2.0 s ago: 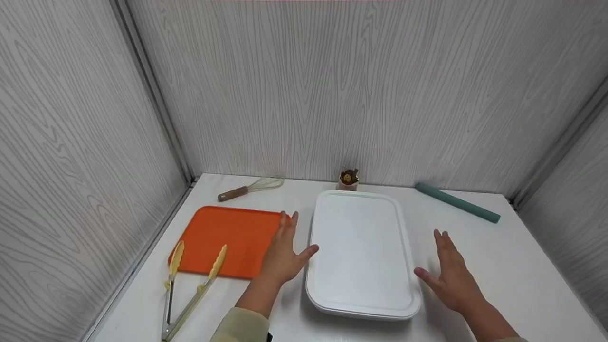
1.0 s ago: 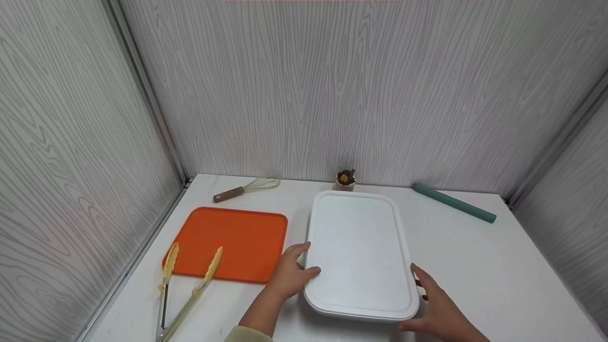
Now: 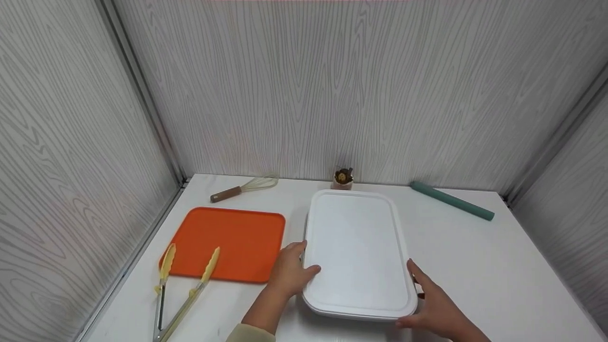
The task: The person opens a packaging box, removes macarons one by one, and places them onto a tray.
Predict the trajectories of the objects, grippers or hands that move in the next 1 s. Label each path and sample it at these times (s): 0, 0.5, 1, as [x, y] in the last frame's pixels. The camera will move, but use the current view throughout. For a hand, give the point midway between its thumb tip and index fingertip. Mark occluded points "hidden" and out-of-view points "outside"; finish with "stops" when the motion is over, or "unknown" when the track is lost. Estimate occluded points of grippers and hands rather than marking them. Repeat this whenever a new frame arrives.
white plastic box lid: [357, 251] [359, 248] [371, 239]
left hand: [308, 248] [310, 245] [321, 236]
right hand: [396, 283] [397, 280] [410, 272]

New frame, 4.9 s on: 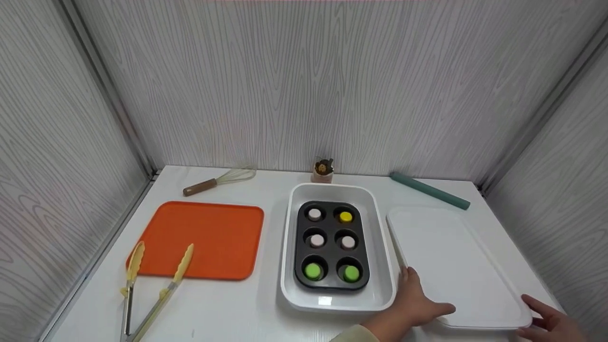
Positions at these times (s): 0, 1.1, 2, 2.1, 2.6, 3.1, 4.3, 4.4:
white plastic box lid: [452, 264] [443, 265] [437, 256] stops
right hand: [509, 303] [479, 312] [461, 309] [460, 307] [442, 289] [418, 283] stops

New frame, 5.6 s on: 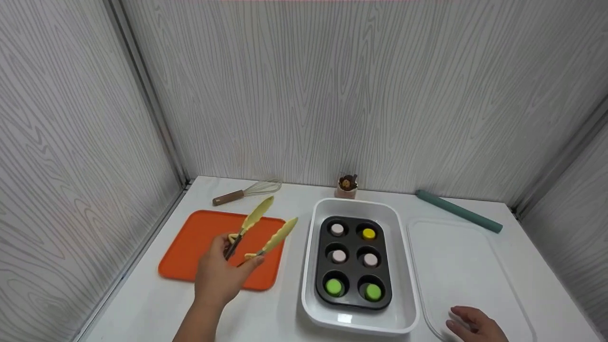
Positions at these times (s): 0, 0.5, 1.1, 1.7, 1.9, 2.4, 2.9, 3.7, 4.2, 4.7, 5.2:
metal tongs with yellow tips: [243, 247] [302, 259] [335, 277] [341, 284] [342, 283] [342, 281] [342, 278] [342, 274] [344, 269] [342, 277] [342, 278]
left hand: [247, 243] [304, 257] [333, 277] [338, 283] [339, 283] [338, 278] [339, 278] [339, 274] [342, 270] [340, 275] [340, 277]
right hand: [442, 308] [428, 302] [405, 302] stops

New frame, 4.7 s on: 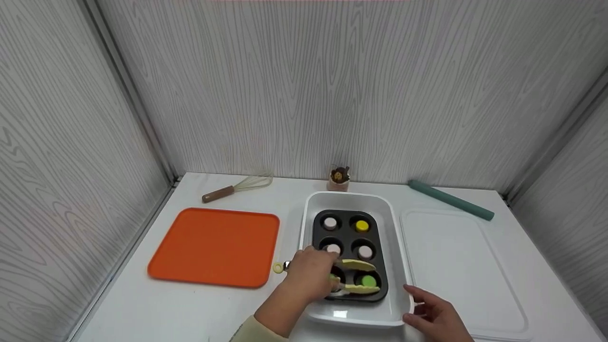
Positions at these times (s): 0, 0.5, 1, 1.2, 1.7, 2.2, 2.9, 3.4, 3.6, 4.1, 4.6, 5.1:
green macaron: [369, 281] [369, 281] [369, 281] [369, 281] [369, 281] [369, 281] [369, 281] [369, 281] [369, 281] [369, 281] [369, 277] [371, 266]

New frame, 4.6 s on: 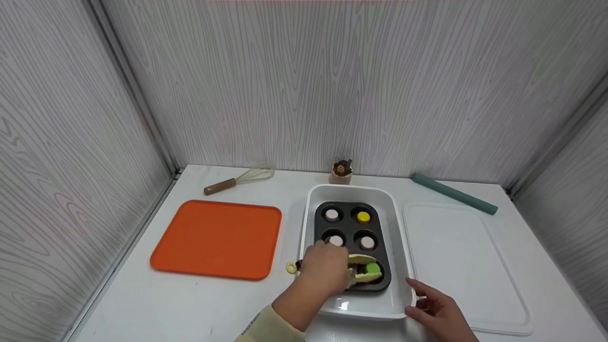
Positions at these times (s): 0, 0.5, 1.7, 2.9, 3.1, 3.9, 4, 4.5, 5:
metal tongs with yellow tips: [344, 268] [339, 262] [288, 227] [242, 225] [242, 227] [239, 229] [239, 228] [254, 211] [312, 214]
green macaron: [372, 269] [374, 258] [322, 207] [266, 209] [265, 212] [263, 217] stops
left hand: [340, 265] [337, 258] [284, 221] [238, 221] [237, 223] [234, 228] [233, 227] [252, 207] [307, 211]

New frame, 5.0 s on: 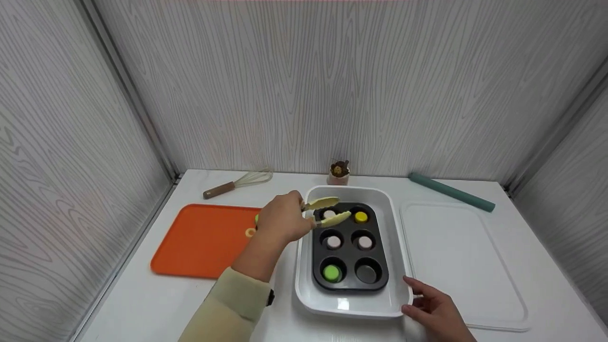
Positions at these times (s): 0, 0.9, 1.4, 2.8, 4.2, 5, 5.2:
metal tongs with yellow tips: [308, 215] [337, 239] [343, 236] [335, 234] [231, 216] [213, 229] [212, 230]
pale pink macaron: [365, 242] [365, 242] [365, 242] [365, 226] [256, 202] [234, 216] [234, 217]
left hand: [303, 212] [334, 231] [340, 231] [332, 225] [228, 212] [210, 231] [211, 231]

